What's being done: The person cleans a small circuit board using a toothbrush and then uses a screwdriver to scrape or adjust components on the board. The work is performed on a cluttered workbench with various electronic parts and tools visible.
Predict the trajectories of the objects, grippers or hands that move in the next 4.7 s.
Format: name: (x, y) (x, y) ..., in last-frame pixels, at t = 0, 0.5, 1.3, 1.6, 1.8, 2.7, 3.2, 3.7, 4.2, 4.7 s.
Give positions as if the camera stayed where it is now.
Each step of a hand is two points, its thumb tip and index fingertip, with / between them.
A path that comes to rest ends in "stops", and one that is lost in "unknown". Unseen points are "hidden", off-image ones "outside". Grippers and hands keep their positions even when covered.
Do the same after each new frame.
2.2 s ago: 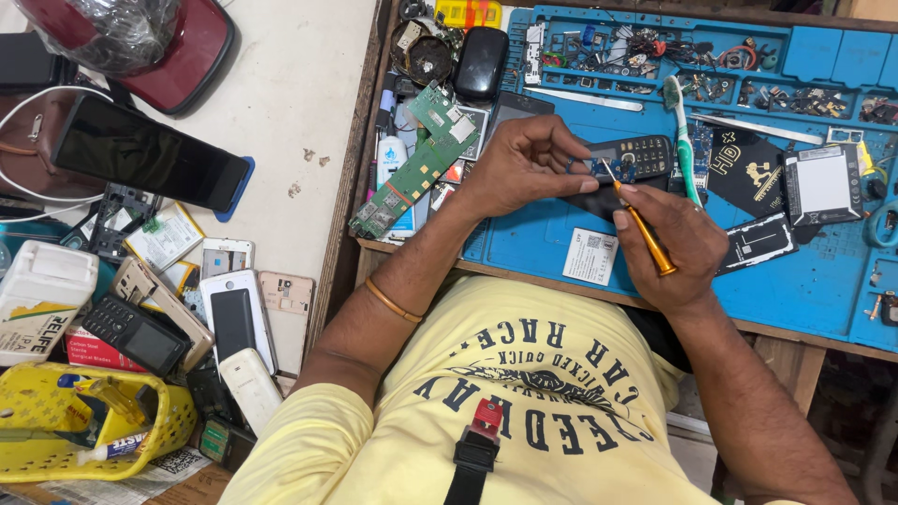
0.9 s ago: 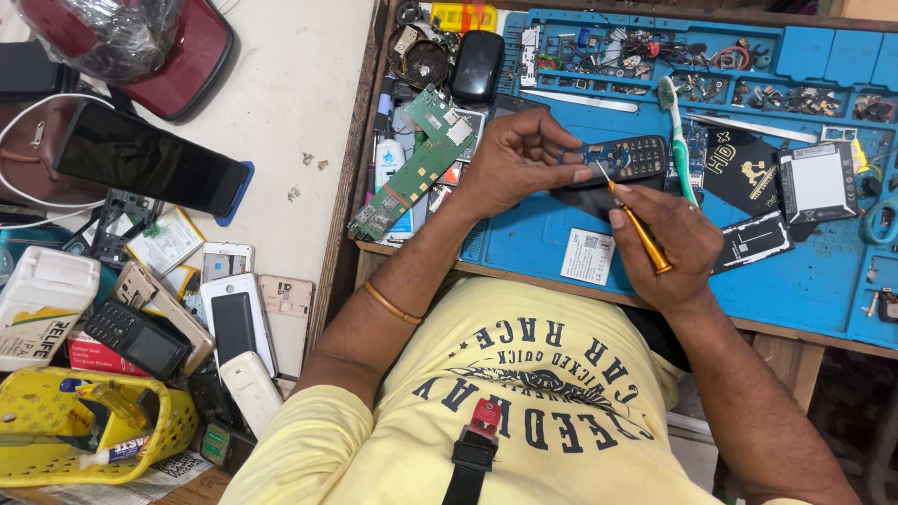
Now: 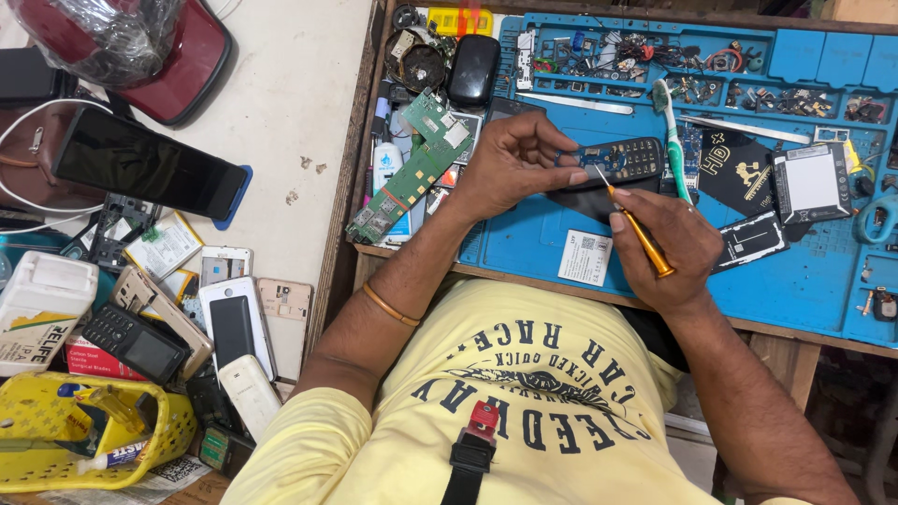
orange precision screwdriver: (633, 224) (633, 216) (632, 222) (636, 226) (645, 215) (629, 227) (656, 218) (632, 227) stops
left hand: (574, 177)/(567, 155) (575, 177)/(565, 154) (574, 177)/(564, 153) (575, 176)/(564, 153) (576, 186)/(566, 160) (574, 180)/(564, 156) (567, 167)/(555, 142) (566, 165)/(556, 143) (565, 165)/(557, 145) (558, 146)/(554, 139)
right hand: (614, 213)/(619, 195) (615, 210)/(621, 188) (614, 213)/(619, 193) (618, 216)/(624, 197) (623, 208)/(632, 186) (612, 216)/(617, 198) (635, 205)/(645, 185) (618, 216)/(623, 198) stops

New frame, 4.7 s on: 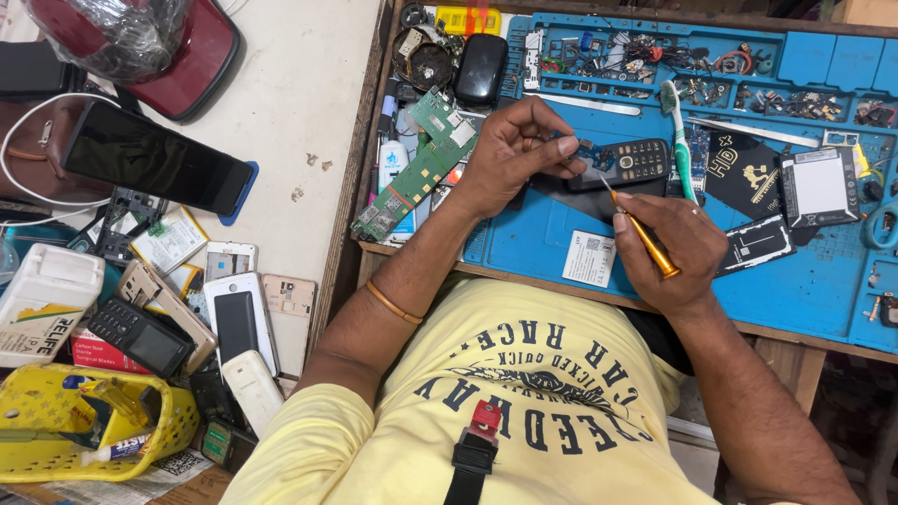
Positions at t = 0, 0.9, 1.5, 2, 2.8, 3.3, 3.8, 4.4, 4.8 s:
orange precision screwdriver: (638, 229) (647, 222) (652, 216) (648, 218) (635, 224) (650, 220) (642, 216) (633, 228) (646, 223)
right hand: (623, 215)/(627, 198) (628, 212)/(634, 194) (632, 207)/(643, 184) (627, 209)/(634, 189) (617, 214)/(622, 195) (630, 210)/(639, 189) (623, 210)/(632, 187) (617, 217)/(620, 198) (628, 213)/(636, 193)

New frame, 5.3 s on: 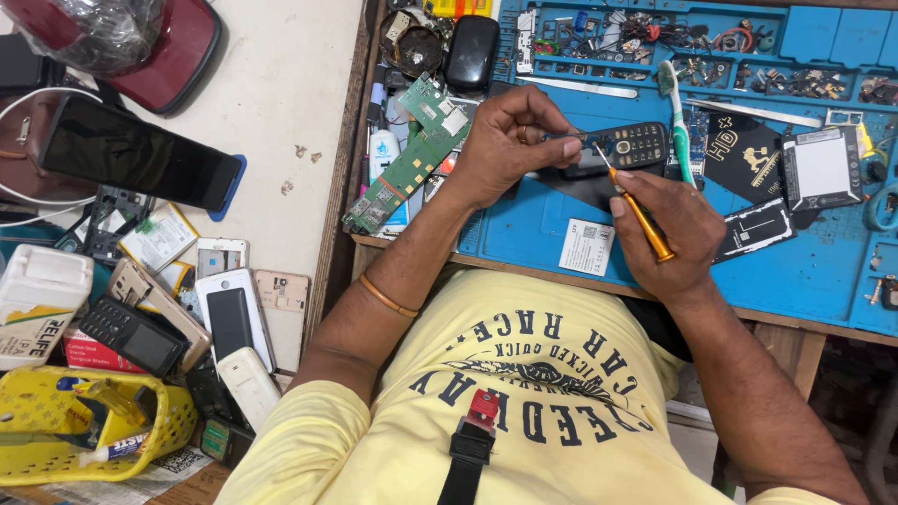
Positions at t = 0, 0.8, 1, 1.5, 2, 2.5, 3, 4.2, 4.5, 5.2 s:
orange precision screwdriver: (633, 206) (650, 201) (634, 211) (661, 212) (643, 212) (644, 207) (641, 213) (649, 207) (652, 207) (641, 218)
small blue circuit board: (585, 139) (598, 148) (597, 156) (590, 136) (593, 145) (589, 147) (592, 151) (596, 151) stops
left hand: (570, 143)/(559, 129) (581, 164)/(592, 126) (589, 160)/(593, 145) (575, 135)/(579, 121) (575, 144)/(578, 132) (574, 151)/(581, 138) (576, 157)/(585, 145) (577, 157)/(586, 142) (584, 163)/(593, 149) (588, 158)/(593, 141)
right hand: (617, 198)/(624, 177) (626, 191)/(631, 170) (618, 193)/(625, 178) (634, 194)/(639, 182) (623, 198)/(632, 183) (622, 193)/(630, 179) (617, 196)/(626, 184) (627, 195)/(639, 178) (630, 192)/(642, 181) (620, 200)/(629, 188)

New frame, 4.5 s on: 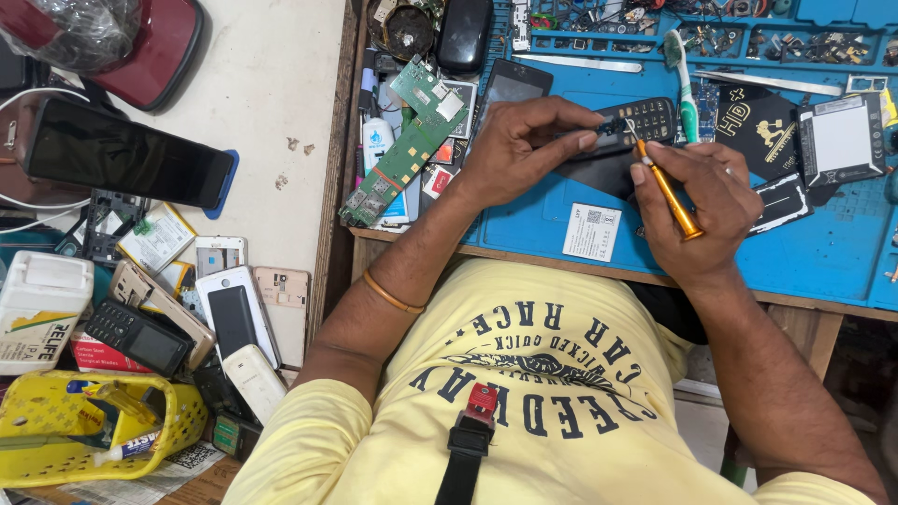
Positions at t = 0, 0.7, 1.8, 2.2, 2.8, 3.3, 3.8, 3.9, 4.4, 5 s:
orange precision screwdriver: (662, 184) (650, 196) (646, 195) (660, 192) (656, 192) (652, 191) (658, 188) (643, 200) (679, 185) (662, 182)
small blue circuit board: (605, 129) (604, 122) (608, 123) (596, 113) (599, 117) (606, 121) (608, 122) (609, 123) (606, 115) (614, 157)
left hand: (588, 139)/(597, 123) (592, 134)/(598, 115) (591, 133)/(598, 121) (583, 122)/(586, 109) (581, 125)/(585, 114) (583, 131)/(588, 122) (588, 130)/(593, 115) (591, 130)/(596, 118) (590, 130)/(594, 110) (595, 167)/(609, 134)

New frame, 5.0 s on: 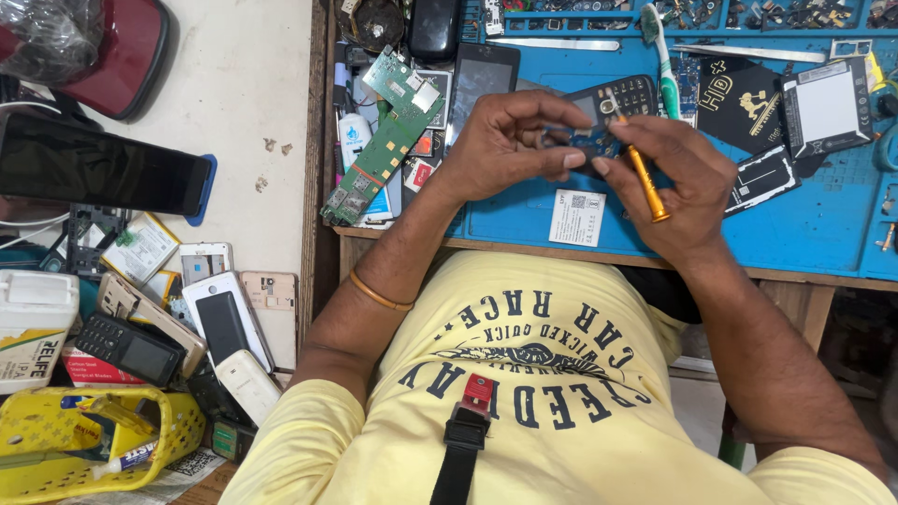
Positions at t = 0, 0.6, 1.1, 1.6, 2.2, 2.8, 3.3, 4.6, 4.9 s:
orange precision screwdriver: (638, 166) (665, 157) (664, 159) (664, 162) (659, 166) (645, 181) (624, 183) stops
small blue circuit board: (589, 143) (605, 126) (605, 126) (605, 127) (601, 132) (590, 114) stops
left hand: (570, 154)/(582, 120) (561, 140)/(571, 98) (562, 145)/(571, 105) (561, 145)/(569, 106) (567, 156)/(576, 106) (563, 138)/(559, 108) stops
right hand: (600, 162)/(617, 127) (619, 147)/(644, 119) (622, 148)/(644, 120) (619, 152)/(642, 122) (615, 156)/(636, 122) (631, 163)/(635, 145) (604, 169)/(610, 151) stops

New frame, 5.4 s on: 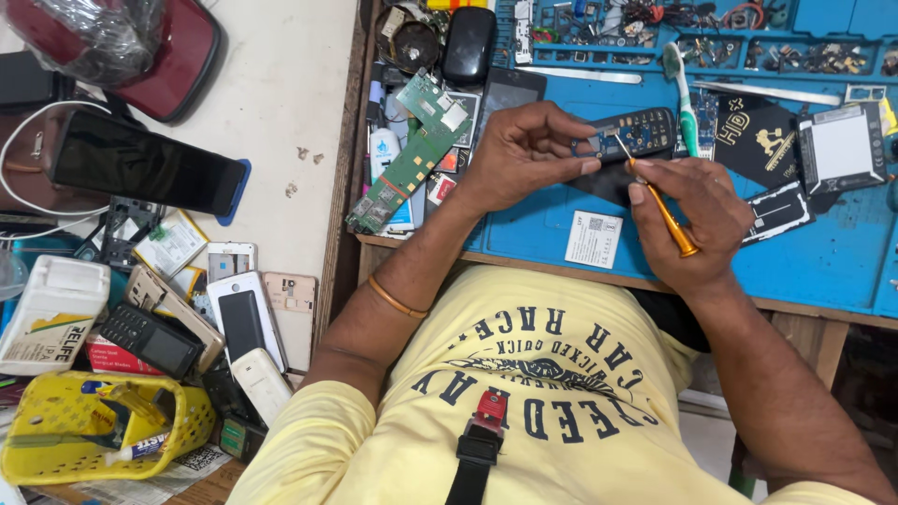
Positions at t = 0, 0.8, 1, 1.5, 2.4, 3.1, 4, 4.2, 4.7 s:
orange precision screwdriver: (657, 201) (706, 191) (694, 200) (662, 207) (671, 212) (660, 202) stops
small blue circuit board: (613, 142) (601, 119) (599, 115) (601, 143) (592, 140) (595, 147) stops
left hand: (587, 168)/(587, 136) (562, 123)/(566, 128) (557, 118)/(557, 128) (569, 129)/(565, 139) (567, 127)/(556, 136) (570, 134)/(561, 140) (574, 143)/(564, 146) stops
right hand: (634, 183)/(639, 167) (684, 168)/(675, 156) (677, 183)/(669, 153) (641, 194)/(647, 168) (648, 194)/(647, 176) (636, 193)/(648, 173) stops

